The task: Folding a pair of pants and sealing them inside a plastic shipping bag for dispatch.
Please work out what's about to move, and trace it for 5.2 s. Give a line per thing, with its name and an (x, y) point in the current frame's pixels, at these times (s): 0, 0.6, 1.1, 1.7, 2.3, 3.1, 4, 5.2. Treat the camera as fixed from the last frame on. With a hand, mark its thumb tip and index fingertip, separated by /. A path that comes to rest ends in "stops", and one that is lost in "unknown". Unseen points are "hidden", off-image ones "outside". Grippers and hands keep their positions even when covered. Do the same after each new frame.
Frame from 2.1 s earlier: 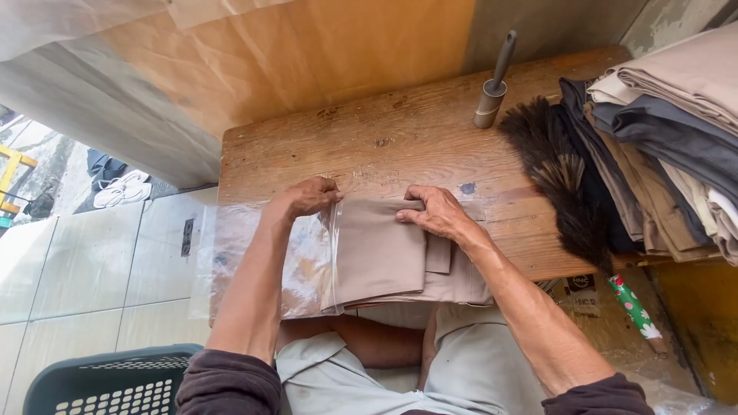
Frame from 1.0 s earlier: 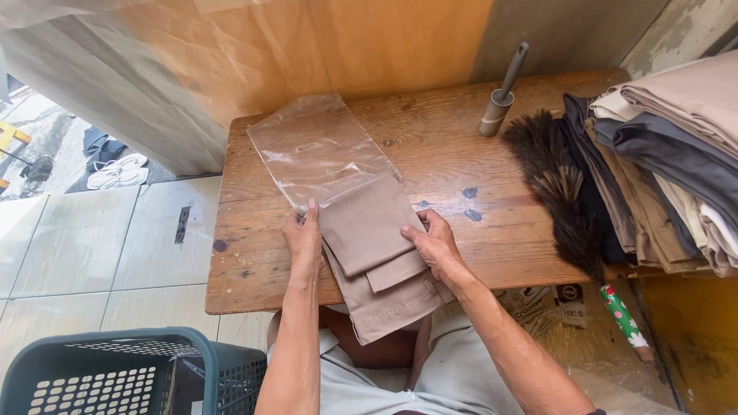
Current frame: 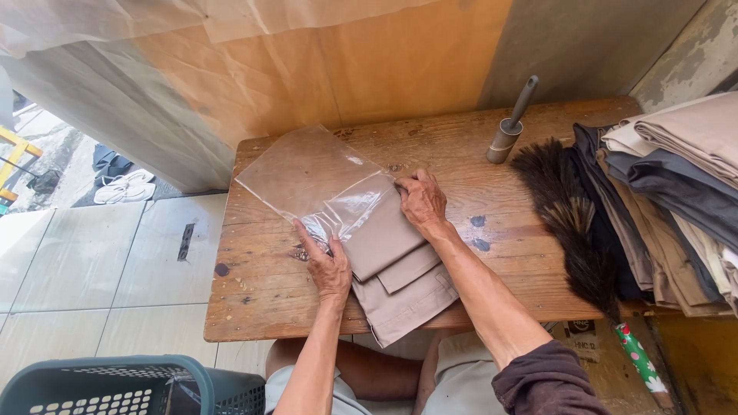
folded beige pants: (392, 259) (394, 270) (388, 299) (385, 262) (383, 266) (381, 255) (337, 215) (332, 237)
clear plastic zip bag: (316, 188) (352, 190) (345, 203) (335, 207) (340, 205) (337, 218) (333, 210) (335, 239)
left hand: (337, 236)/(294, 215) (339, 231)/(303, 217) (343, 251)/(331, 247) (357, 262)/(346, 255) (354, 260)/(344, 252) (363, 272)/(357, 269) (361, 270)/(361, 267) (333, 319)/(308, 289)
right hand: (401, 191)/(396, 187) (427, 238)/(439, 221) (406, 279)/(412, 279) (410, 229)/(418, 204) (470, 286)/(447, 264) (415, 277)/(433, 261) (379, 235)/(390, 216) (369, 259)/(379, 261)

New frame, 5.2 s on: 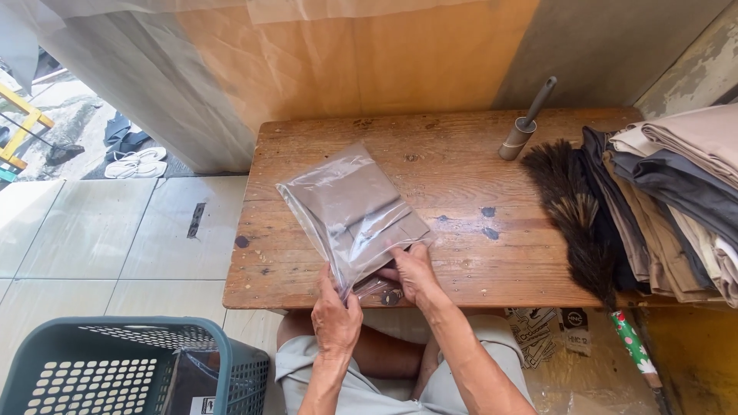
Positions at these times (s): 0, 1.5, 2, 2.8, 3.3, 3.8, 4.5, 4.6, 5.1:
folded beige pants: (352, 217) (367, 227) (372, 222) (371, 218) (364, 220) (365, 221) (371, 224) stops
clear plastic zip bag: (354, 219) (371, 229) (375, 226) (373, 222) (367, 224) (370, 224) (373, 228) stops
left hand: (347, 295)/(326, 264) (387, 207)/(372, 177) (371, 205)/(372, 176) (390, 180)/(374, 145) (375, 198)/(364, 179) (365, 237)/(362, 185) (374, 247)/(361, 186) stops
right hand: (386, 240)/(395, 243) (395, 247)/(404, 220) (356, 193)/(371, 173) (379, 226)/(403, 197) (391, 241)/(417, 209) (357, 220)/(384, 191) (398, 248)/(420, 233) (416, 224)/(438, 210) (389, 210)/(414, 201)

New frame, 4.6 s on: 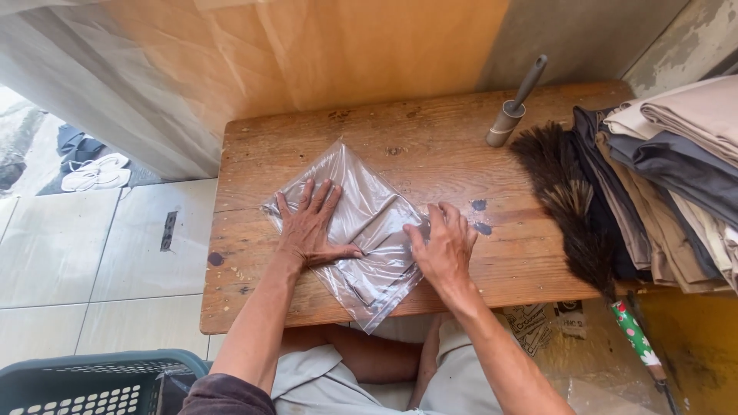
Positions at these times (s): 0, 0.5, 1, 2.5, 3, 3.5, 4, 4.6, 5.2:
folded beige pants: (355, 231) (359, 231) (375, 148) (388, 249) (390, 247) (381, 239) (383, 246) (387, 262) (389, 260)
clear plastic zip bag: (357, 236) (362, 236) (388, 152) (390, 251) (392, 250) (388, 241) (388, 247) (394, 268) (396, 265)
left hand: (362, 255)/(341, 189) (365, 257)/(344, 189) (297, 196)/(321, 188) (386, 205)/(368, 177) (388, 206)/(365, 176) (375, 211)/(343, 186) (365, 254)/(331, 229) (369, 252)/(351, 212) (381, 263)/(349, 210)
right hand: (404, 226)/(427, 208) (374, 213)/(400, 200) (371, 177)/(376, 172) (472, 253)/(477, 227) (460, 258)/(472, 237) (391, 263)/(400, 235) (378, 254)/(390, 222) (346, 232)/(359, 196) (349, 216)/(370, 180)

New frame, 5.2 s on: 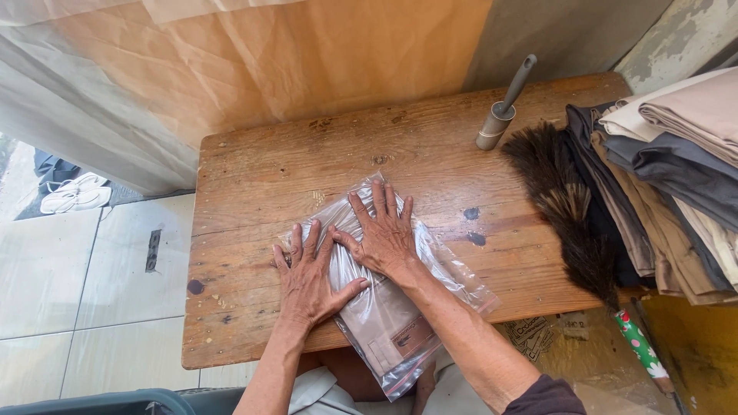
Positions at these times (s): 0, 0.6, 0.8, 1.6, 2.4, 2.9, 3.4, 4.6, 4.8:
folded beige pants: (378, 280) (374, 280) (376, 279) (358, 276) (360, 279) (360, 276) (358, 277) (359, 280) (366, 277)
clear plastic zip bag: (385, 286) (382, 285) (383, 284) (364, 276) (366, 280) (366, 276) (367, 276) (364, 280) (370, 277)
left hand: (369, 285)/(333, 229) (366, 285)/(335, 230) (342, 259)/(333, 227) (296, 301)/(257, 276) (364, 276)/(344, 235) (362, 273)/(330, 231) (349, 273)/(317, 230) (366, 304)/(358, 241) (376, 307)/(378, 263)
right hand: (333, 236)/(355, 195) (352, 255)/(369, 219) (345, 276)/(361, 242) (303, 309)/(296, 267) (375, 253)/(381, 226) (415, 193)/(415, 195) (332, 268)/(343, 229) (366, 298)/(386, 253) (378, 291)/(399, 247)

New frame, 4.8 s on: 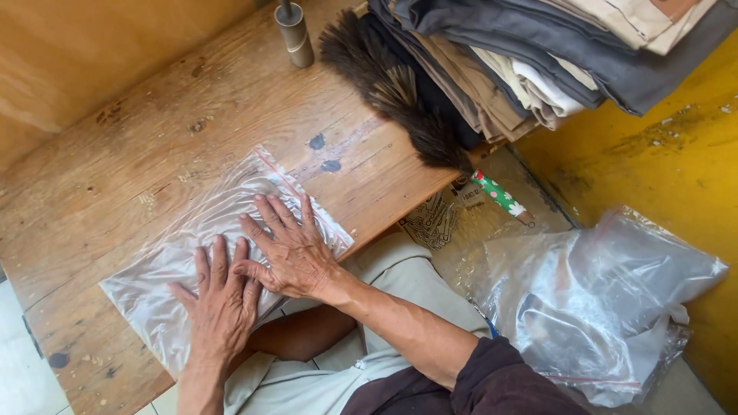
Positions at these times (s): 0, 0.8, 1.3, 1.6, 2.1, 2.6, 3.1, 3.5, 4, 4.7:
folded beige pants: (225, 263) (238, 255) (237, 254) (235, 257) (231, 271) (230, 274) (226, 284) (228, 281) (216, 278) (216, 281)
clear plastic zip bag: (229, 261) (241, 253) (240, 252) (239, 255) (237, 267) (234, 270) (229, 277) (231, 271) (220, 270) (219, 273)
white Crocodile logo tag: hidden hidden hidden (454, 207) (409, 237) (381, 192) (253, 243) (228, 260) (221, 269) (212, 279)
left hand: (259, 282)/(238, 240) (284, 293)/(246, 240) (283, 292)/(245, 239) (284, 290)/(246, 239) (308, 207)/(289, 208) (287, 192)/(281, 186) (280, 201)/(246, 187) (136, 334)/(121, 331) (146, 330)/(116, 325) (149, 326)/(119, 321)
right hand: (236, 272)/(241, 216) (433, 196)/(434, 200) (425, 216)/(452, 190) (462, 218)/(468, 208) (426, 237)/(444, 221) (405, 188)/(411, 186) (280, 226)/(276, 224) (244, 165)/(222, 246) (228, 163)/(214, 239) (237, 150)/(204, 235)

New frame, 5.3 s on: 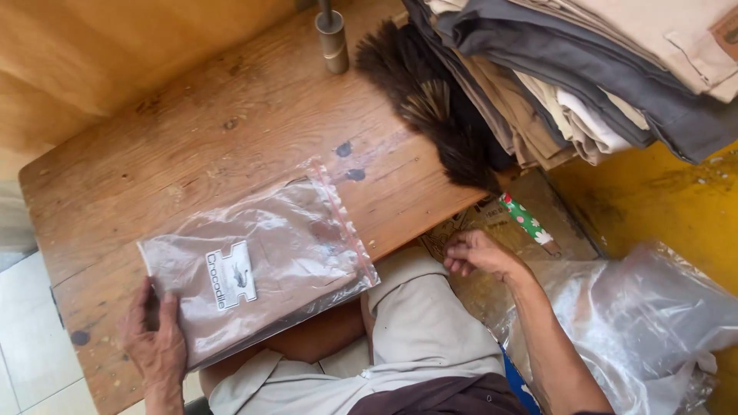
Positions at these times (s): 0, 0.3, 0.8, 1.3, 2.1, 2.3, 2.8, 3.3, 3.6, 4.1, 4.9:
folded beige pants: (254, 267) (255, 250) (251, 259) (257, 264) (259, 276) (259, 273) (249, 270) (241, 280) (246, 277) (248, 277) (264, 251)
clear plastic zip bag: (259, 265) (262, 248) (258, 257) (263, 262) (264, 273) (264, 270) (255, 266) (249, 276) (251, 271) (251, 272) (270, 246)
small black-and-white rectangular tag: hidden hidden hidden (459, 210) (446, 264) (423, 255) (394, 214) (324, 209) (273, 233) (269, 264) (285, 230)
left hand: (171, 295)/(145, 280) (181, 272)/(154, 257) (177, 284)/(148, 272) (175, 292)/(143, 279) (365, 231)/(327, 228) (351, 233)/(327, 230) (340, 225)/(319, 220) (323, 227)/(309, 225) (294, 253)/(292, 244) (235, 320)/(208, 291) (262, 296)/(228, 269)
right hand: (447, 253)/(444, 256) (465, 212)/(466, 210) (479, 199)/(465, 189) (472, 201)/(472, 201) (451, 266)/(457, 250) (429, 254)/(433, 239) (400, 210)/(399, 201) (369, 159)/(337, 199) (318, 162)/(297, 225) (276, 175)/(280, 228) (353, 179)/(357, 161)

